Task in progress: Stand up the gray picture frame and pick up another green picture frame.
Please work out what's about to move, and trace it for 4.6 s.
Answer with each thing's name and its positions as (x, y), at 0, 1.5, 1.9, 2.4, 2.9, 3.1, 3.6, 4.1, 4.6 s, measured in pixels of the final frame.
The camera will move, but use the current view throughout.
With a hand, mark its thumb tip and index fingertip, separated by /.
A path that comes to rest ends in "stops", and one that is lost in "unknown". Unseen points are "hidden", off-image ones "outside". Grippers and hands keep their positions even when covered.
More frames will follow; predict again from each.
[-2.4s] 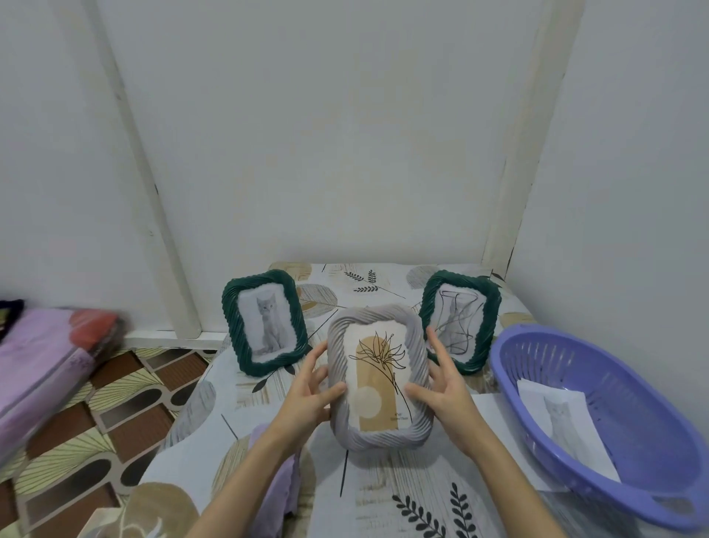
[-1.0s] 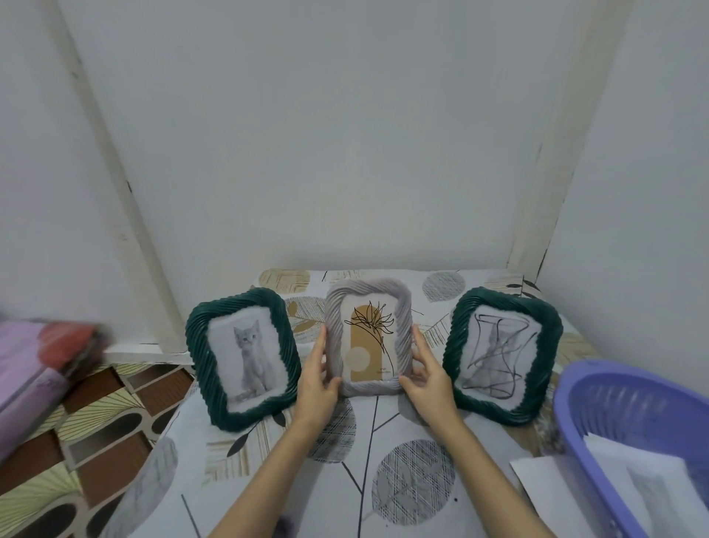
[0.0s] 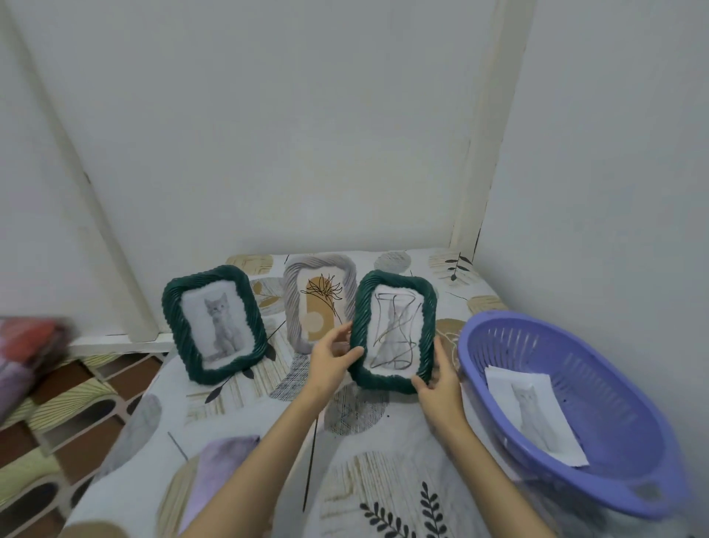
green picture frame: (393, 331) (360, 466) (358, 468) (362, 465) (356, 478) (357, 474) (357, 477) (357, 481) (360, 474)
left hand: (360, 349)/(357, 323) (311, 400)/(312, 372) (316, 397)/(319, 381) (345, 442)/(316, 383) outside/(339, 463) outside/(333, 488) outside/(327, 517) outside/(334, 527) (358, 514)/(342, 463)
right hand: (408, 380)/(430, 330) (378, 398)/(378, 376) (373, 394)/(372, 381) (369, 414)/(386, 377) outside/(375, 483) outside/(379, 489) outside/(396, 522) outside/(391, 536) (374, 513)/(378, 485)

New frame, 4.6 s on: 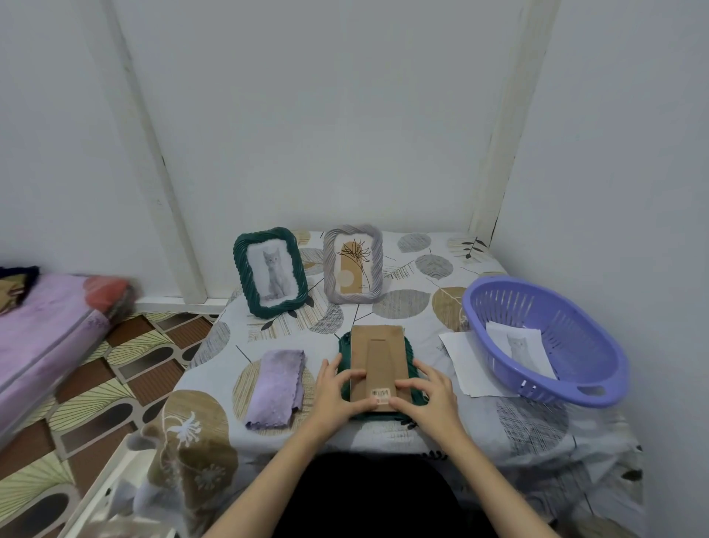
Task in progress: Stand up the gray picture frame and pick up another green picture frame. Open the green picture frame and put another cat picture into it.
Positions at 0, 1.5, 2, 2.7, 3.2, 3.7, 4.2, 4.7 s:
green picture frame: (379, 374) (407, 376) (405, 378) (394, 378) stops
brown frame backing board: (379, 367) (349, 359) (322, 375) (316, 376) stops
white paper picture insert: hidden (386, 367) (386, 367) (372, 341) (469, 355) (475, 364) stops
cat picture print: (520, 349) (520, 349) (520, 349) (520, 349) (520, 349) (520, 349) (524, 346) (511, 309)
purple plastic basket: (544, 339) (544, 339) (544, 339) (544, 338) (556, 330) (544, 338) (541, 339) (547, 340)
left hand: (376, 400)/(366, 370) (320, 370)/(322, 364) (316, 379)/(302, 377) (350, 342)/(349, 341) (445, 343)/(446, 335) (461, 345)/(454, 333) (498, 338)/(476, 310) (484, 289)/(478, 292)
right hand: (388, 400)/(392, 384) (447, 386)/(436, 360) (442, 388)/(433, 366) (463, 354)/(461, 326) (532, 346)/(525, 325) (508, 374)/(508, 352) (540, 383)/(558, 364) (513, 310)/(517, 313)

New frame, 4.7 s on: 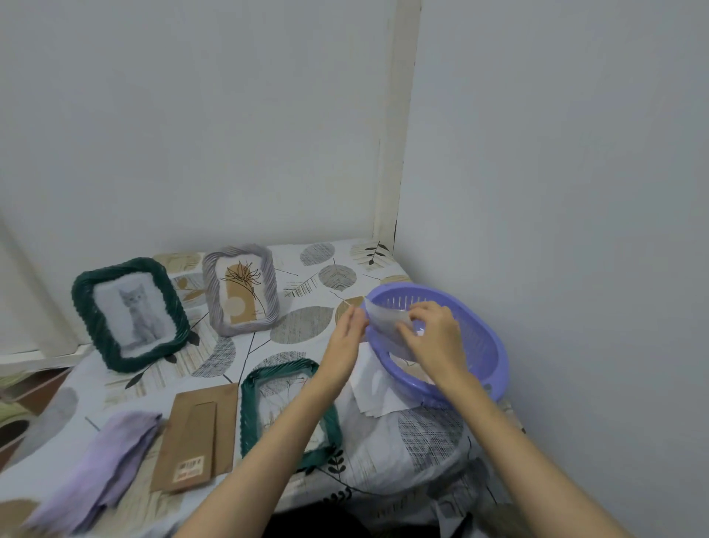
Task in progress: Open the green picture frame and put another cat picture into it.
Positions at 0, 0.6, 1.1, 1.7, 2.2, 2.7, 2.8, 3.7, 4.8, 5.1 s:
green picture frame: (288, 414) (288, 414) (288, 414) (288, 414) (288, 417) (282, 428) (282, 428) (282, 428) (285, 420) (281, 420)
brown frame backing board: (197, 436) (197, 436) (197, 436) (197, 436) (200, 427) (263, 377) (275, 379) (283, 408) (288, 416) (284, 416)
cat picture print: (390, 327) (268, 362) (253, 421) (229, 459) (229, 459) (229, 459) (229, 459) hidden hidden hidden
left hand: (366, 307)/(366, 308) (265, 373)/(259, 347) (271, 435)/(264, 404) (256, 421)/(228, 390) (212, 425)/(179, 417) (267, 372)/(247, 368) (266, 373)/(252, 366) (262, 432)/(253, 392) (268, 417)/(251, 396) (259, 411)/(246, 393)
right hand: (400, 322)/(405, 324) (315, 366)/(312, 343) (311, 421)/(306, 399) (322, 416)/(319, 391) (340, 415)/(324, 404) (287, 377)/(294, 354) (296, 385)/(294, 355) (308, 415)/(309, 385) (312, 397)/(321, 383) (311, 400)/(312, 386)

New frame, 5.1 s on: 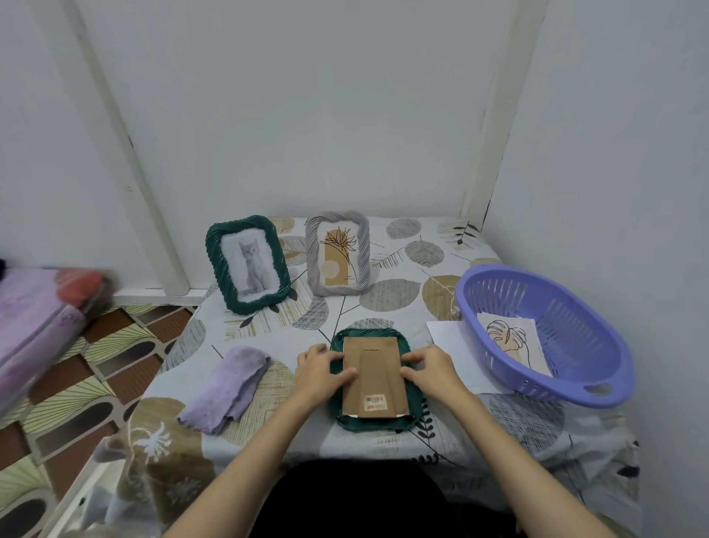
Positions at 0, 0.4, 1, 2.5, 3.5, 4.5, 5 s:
green picture frame: (376, 378) (374, 379) (373, 380) (371, 382) (370, 382) (365, 367) (361, 386)
cat picture print: hidden hidden hidden hidden hidden (354, 379) (351, 397)
left hand: (354, 367)/(340, 349) (352, 340)/(338, 328) (349, 346)/(342, 331) (352, 416)/(350, 395) (350, 413)/(348, 400) (364, 381)/(325, 352) (352, 395)/(321, 355)
right hand: (402, 366)/(401, 354) (394, 343)/(397, 326) (390, 345)/(388, 329) (400, 416)/(396, 400) (401, 407)/(397, 407) (388, 383)/(403, 359) (377, 415)/(396, 370)

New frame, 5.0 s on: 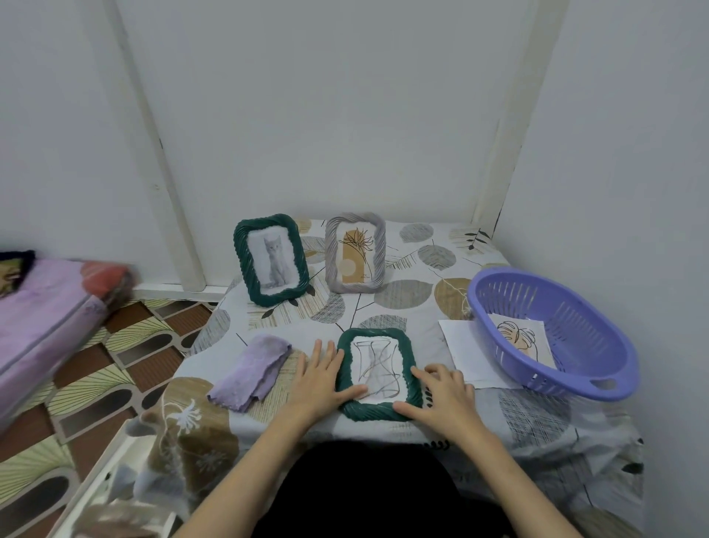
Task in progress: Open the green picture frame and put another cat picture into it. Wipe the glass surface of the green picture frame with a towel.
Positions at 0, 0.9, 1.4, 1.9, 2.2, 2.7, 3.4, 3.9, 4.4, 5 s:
lavender towel: (251, 372) (380, 351) (388, 362) (373, 356) (375, 347) (368, 354) (389, 373) (386, 372) (367, 387) (412, 373)
left hand: (369, 382)/(338, 345) (365, 332)/(359, 327) (352, 360)/(347, 339) (347, 361)/(346, 341) stops
right hand: (392, 401)/(410, 362) (388, 342)/(388, 337) (370, 392)/(387, 364) (379, 376)/(364, 357) (361, 348)/(358, 339) (361, 360)/(353, 356) (393, 376)/(379, 377) (404, 388)/(378, 377) (382, 407)/(353, 393) (429, 394)/(398, 385)

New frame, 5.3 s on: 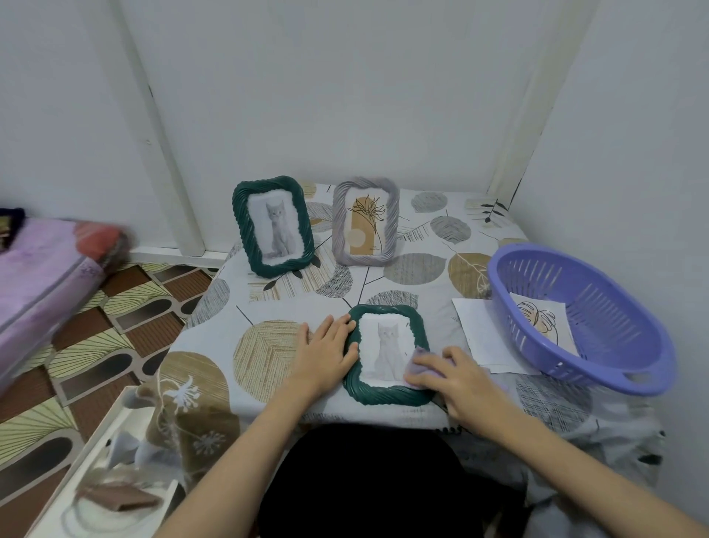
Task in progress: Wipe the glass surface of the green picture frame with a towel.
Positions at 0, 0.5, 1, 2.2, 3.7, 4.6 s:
lavender towel: (422, 366) (413, 348) (398, 328) (392, 328) (411, 357) (424, 328)
right hand: (442, 383)/(410, 377) (419, 350)/(401, 350) (413, 347)/(396, 325) (399, 332)/(403, 308) (409, 355)/(402, 353) (413, 322)/(426, 330)

